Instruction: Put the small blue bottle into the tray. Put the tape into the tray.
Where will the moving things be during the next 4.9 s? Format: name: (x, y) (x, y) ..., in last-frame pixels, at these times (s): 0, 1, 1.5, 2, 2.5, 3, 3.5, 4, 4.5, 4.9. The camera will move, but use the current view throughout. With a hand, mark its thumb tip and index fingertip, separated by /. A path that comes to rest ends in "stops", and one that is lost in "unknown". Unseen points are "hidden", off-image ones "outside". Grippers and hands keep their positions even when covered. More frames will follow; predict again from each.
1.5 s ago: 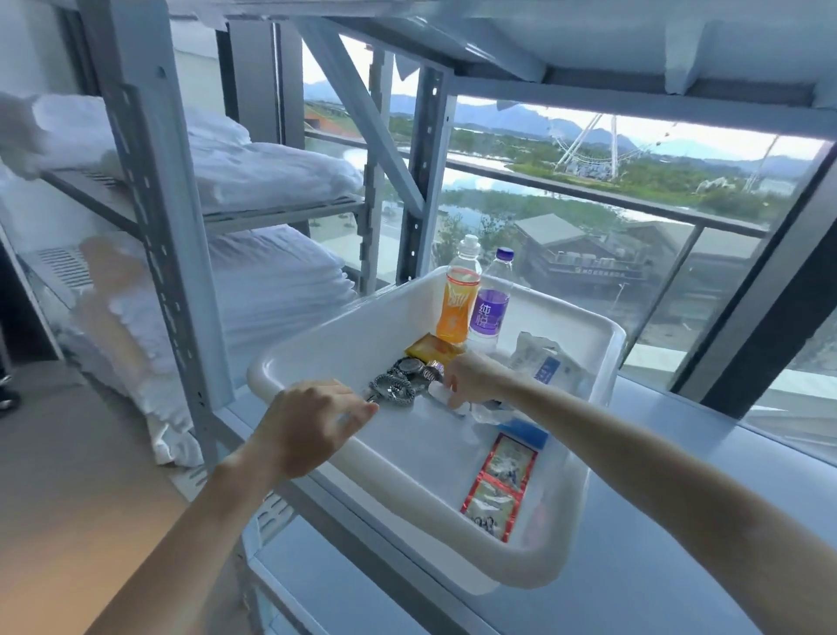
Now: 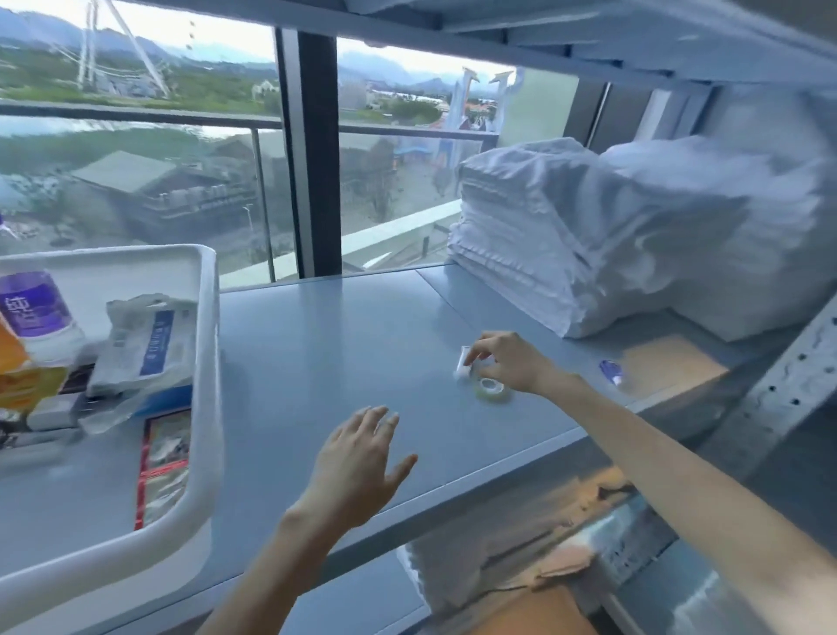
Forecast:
roll of clear tape: (490, 389) (490, 389) (490, 389) (490, 389) (490, 389) (490, 389) (490, 389) (491, 382) (419, 354) (210, 343)
small translucent white tube: (463, 364) (441, 351) (271, 320) (29, 432) (29, 467) (47, 462) stops
left hand: (416, 446)/(399, 400) (464, 410)/(423, 378) (186, 442)/(146, 434) outside outside outside (414, 431)/(396, 398) (468, 444)/(447, 409) (397, 409)/(377, 375) (49, 492)/(20, 453)
right hand: (479, 370)/(469, 369) (455, 352)/(457, 346) (279, 326)/(283, 318) (29, 433)/(47, 422) (36, 448)/(30, 450) (51, 400)/(50, 387) (430, 348)/(425, 342) (498, 396)/(489, 378) (428, 374)/(416, 353) (221, 374)/(201, 343)

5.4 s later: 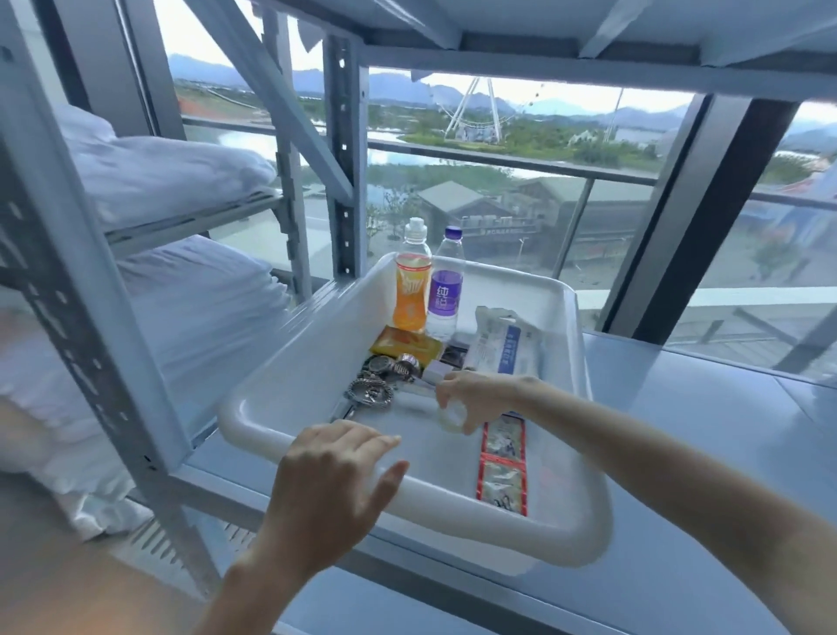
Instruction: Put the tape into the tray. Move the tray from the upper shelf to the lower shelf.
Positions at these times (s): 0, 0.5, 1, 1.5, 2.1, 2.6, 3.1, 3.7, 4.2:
small blue bottle: outside outside outside outside outside outside outside (807, 436) (543, 381)
left hand: (402, 455)/(394, 453) (396, 456)/(387, 462) (395, 456)/(385, 468) (587, 494)/(558, 469) outside outside outside (712, 506)/(716, 461) (405, 410)/(403, 378)
right hand: (463, 430)/(441, 401) (466, 421)/(453, 403) (463, 406)/(452, 394) (582, 408)/(574, 393) outside outside outside (791, 439)/(785, 411) (544, 382)/(534, 368)

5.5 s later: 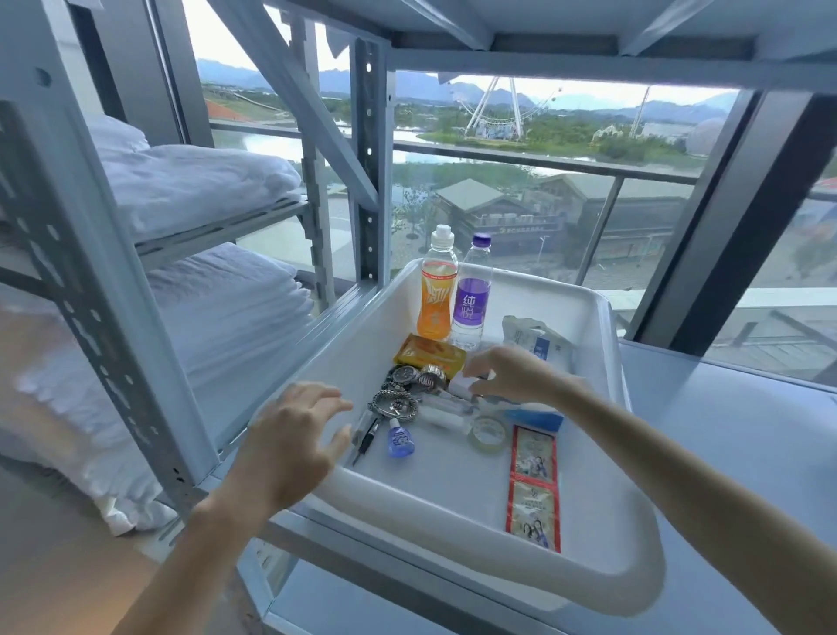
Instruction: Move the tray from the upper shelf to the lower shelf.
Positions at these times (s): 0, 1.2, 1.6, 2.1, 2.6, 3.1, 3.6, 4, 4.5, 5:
white plastic tray: (464, 432) (518, 485) (529, 551) outside outside hidden hidden hidden hidden hidden
left hand: (350, 420)/(356, 398) (395, 383)/(395, 327) (390, 419)/(367, 383) (383, 568)/(345, 538) outside unknown
right hand: (470, 385)/(463, 376) (675, 439)/(694, 408) (708, 499)/(744, 475) outside outside outside unknown

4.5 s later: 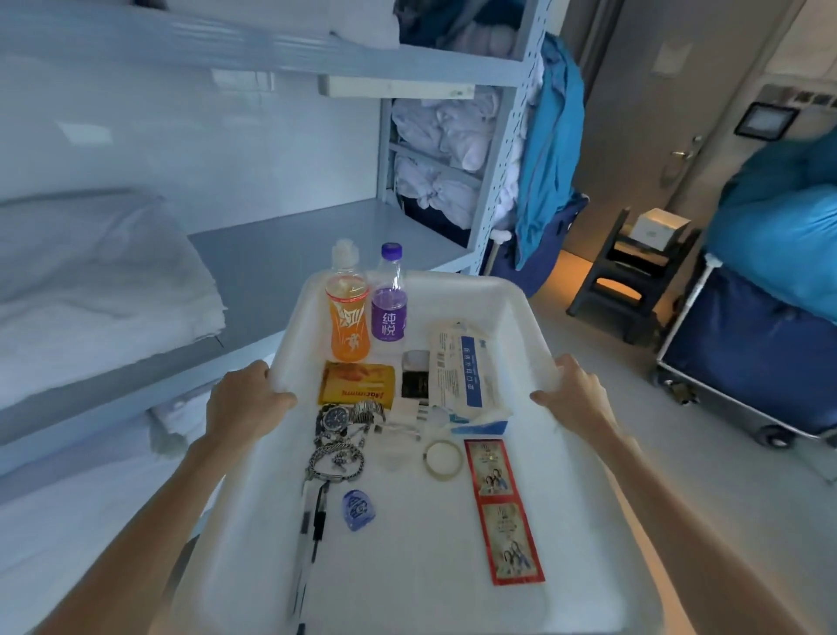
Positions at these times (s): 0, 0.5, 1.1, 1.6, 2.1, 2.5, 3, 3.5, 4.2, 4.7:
white plastic tray: (416, 465) (407, 395) (346, 330) (338, 315) (344, 294) (349, 277) (352, 249) (352, 242) (385, 226) (405, 209)
left hand: (290, 399)/(268, 394) (291, 360)/(273, 358) (254, 304)/(237, 302) (254, 296)/(238, 294) (270, 283)/(259, 281) (278, 269)/(270, 268) (288, 247)/(273, 245) (367, 282)/(361, 283) (407, 260)/(396, 266) (426, 242)/(413, 245)
right hand: (528, 392)/(547, 363) (489, 328)/(502, 303) (411, 279)/(420, 265) (388, 268)/(395, 258) (388, 255)/(393, 251) (385, 245)/(394, 226) (394, 264)/(392, 267) (399, 275)/(401, 276) (431, 249)/(426, 253) (450, 222)/(440, 235)

